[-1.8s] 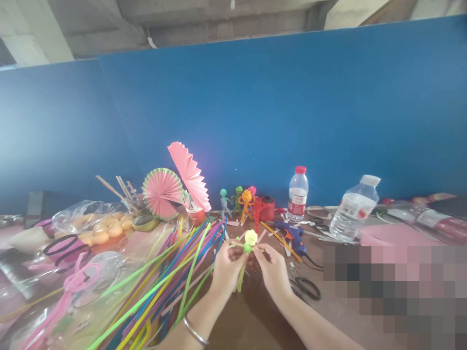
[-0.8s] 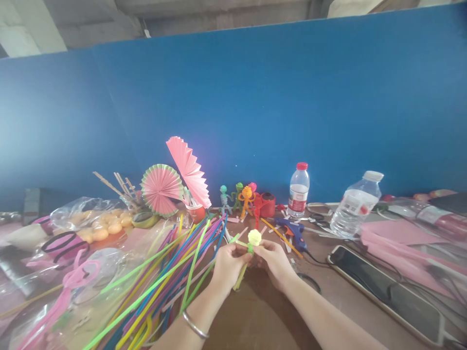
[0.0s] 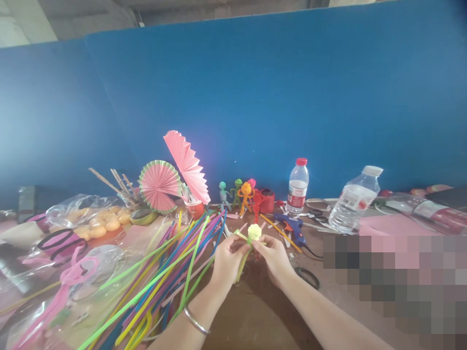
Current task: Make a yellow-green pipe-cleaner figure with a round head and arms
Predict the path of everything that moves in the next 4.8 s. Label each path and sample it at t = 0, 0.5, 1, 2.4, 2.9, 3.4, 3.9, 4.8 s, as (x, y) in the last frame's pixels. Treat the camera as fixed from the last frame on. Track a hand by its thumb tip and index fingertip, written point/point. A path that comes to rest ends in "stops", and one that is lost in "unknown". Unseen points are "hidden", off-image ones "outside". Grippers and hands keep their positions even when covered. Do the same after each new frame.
right hand: (253, 240)/(257, 247) (251, 241)/(256, 248) (250, 241)/(254, 246) (250, 244)/(249, 243) (250, 246)/(250, 243) (253, 248)/(250, 245) (251, 245)/(251, 240) (253, 236)/(256, 236)

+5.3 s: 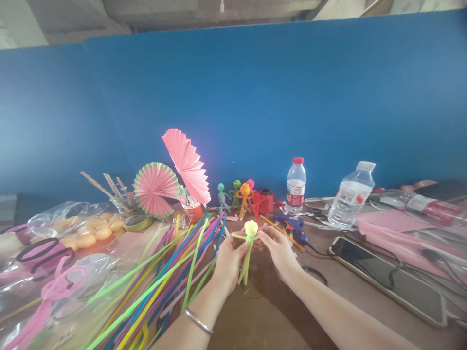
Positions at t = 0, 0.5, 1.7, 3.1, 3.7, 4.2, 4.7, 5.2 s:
yellow-green pipe-cleaner figure: (250, 241) (252, 242) (247, 243) (251, 238) (252, 243) (252, 245) (249, 242) (245, 250)
left hand: (251, 242)/(249, 235) (254, 246)/(248, 237) (251, 242)/(239, 239) (245, 241)/(250, 239) (246, 244)/(252, 240) (248, 245)/(253, 244) (232, 232)/(233, 221) (236, 230)/(247, 231)
right hand: (260, 231)/(257, 234) (257, 234)/(260, 231) (257, 236)/(261, 240) (251, 242)/(249, 247) (251, 246)/(251, 257) (253, 249)/(251, 260) (251, 245)/(247, 250) (247, 252)/(248, 263)

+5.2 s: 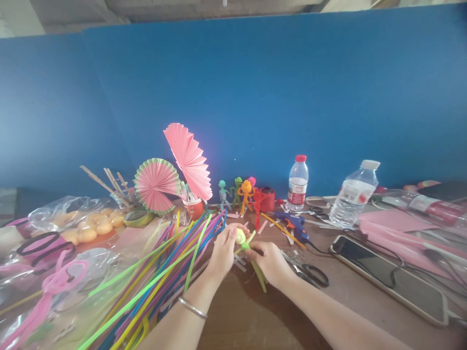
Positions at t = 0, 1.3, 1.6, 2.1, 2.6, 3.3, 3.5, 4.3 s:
yellow-green pipe-cleaner figure: (246, 247) (246, 247) (247, 245) (247, 244) (249, 245) (256, 234) (256, 234) (245, 228)
left hand: (237, 227)/(248, 228) (244, 232)/(248, 242) (242, 230)/(248, 239) (235, 227)/(247, 233) (242, 231)/(246, 224) (239, 229)/(242, 228) (241, 230)/(242, 229) (234, 227)/(233, 226)
right hand: (247, 249)/(249, 260) (249, 246)/(251, 258) (248, 240)/(252, 258) (247, 242)/(252, 257) (248, 244)/(253, 260) (256, 235)/(248, 233) (257, 235)/(250, 233) (250, 243)/(248, 242)

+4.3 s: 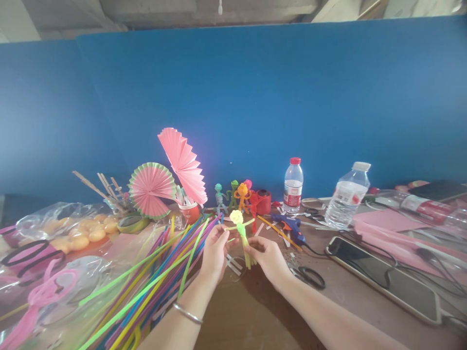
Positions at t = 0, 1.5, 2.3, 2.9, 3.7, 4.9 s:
left hand: (230, 231)/(229, 230) (245, 242)/(248, 240) (242, 239)/(246, 237) (245, 241)/(250, 233) (248, 246)/(249, 242) (244, 236)/(247, 243)

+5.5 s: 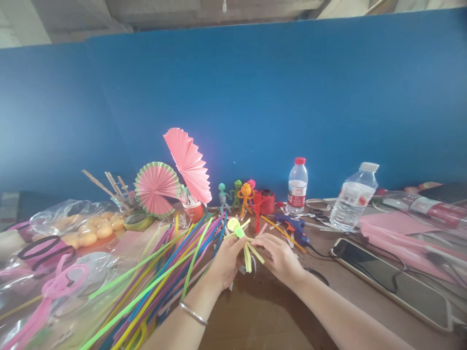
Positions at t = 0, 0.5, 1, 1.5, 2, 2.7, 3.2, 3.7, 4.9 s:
yellow-green pipe-cleaner figure: (240, 233) (241, 234) (235, 231) (236, 232) (229, 229) (230, 230) (231, 230) (226, 229) (224, 228)
right hand: (256, 252)/(250, 246) (258, 234)/(252, 248) (262, 246)/(249, 235) (255, 237)/(254, 245) (262, 243)/(257, 231) (258, 241)/(252, 243) (257, 238)/(256, 246) (258, 244)/(253, 238) (262, 240)/(253, 233)

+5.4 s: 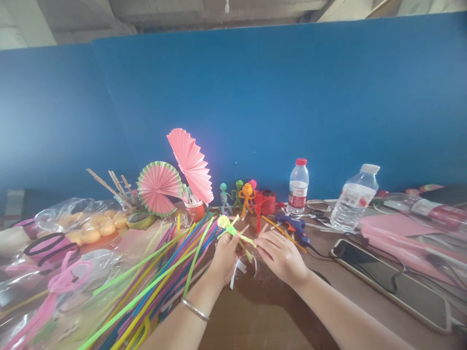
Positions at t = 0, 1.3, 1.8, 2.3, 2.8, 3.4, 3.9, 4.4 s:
yellow-green pipe-cleaner figure: (231, 230) (230, 229) (229, 228) (230, 226) (230, 229) (234, 232) (238, 229) (243, 231)
left hand: (242, 232)/(243, 237) (239, 229)/(243, 234) (238, 229)/(241, 233) (240, 230)/(242, 232) (240, 231)/(238, 232) (246, 236)/(247, 235) (244, 235)/(243, 231) (236, 229)/(242, 226)
right hand: (261, 247)/(252, 244) (255, 245)/(257, 249) (255, 243)/(257, 245) (257, 242)/(258, 241) (255, 238)/(254, 240) (255, 239)/(257, 246) (252, 242)/(251, 246) (258, 240)/(258, 243)

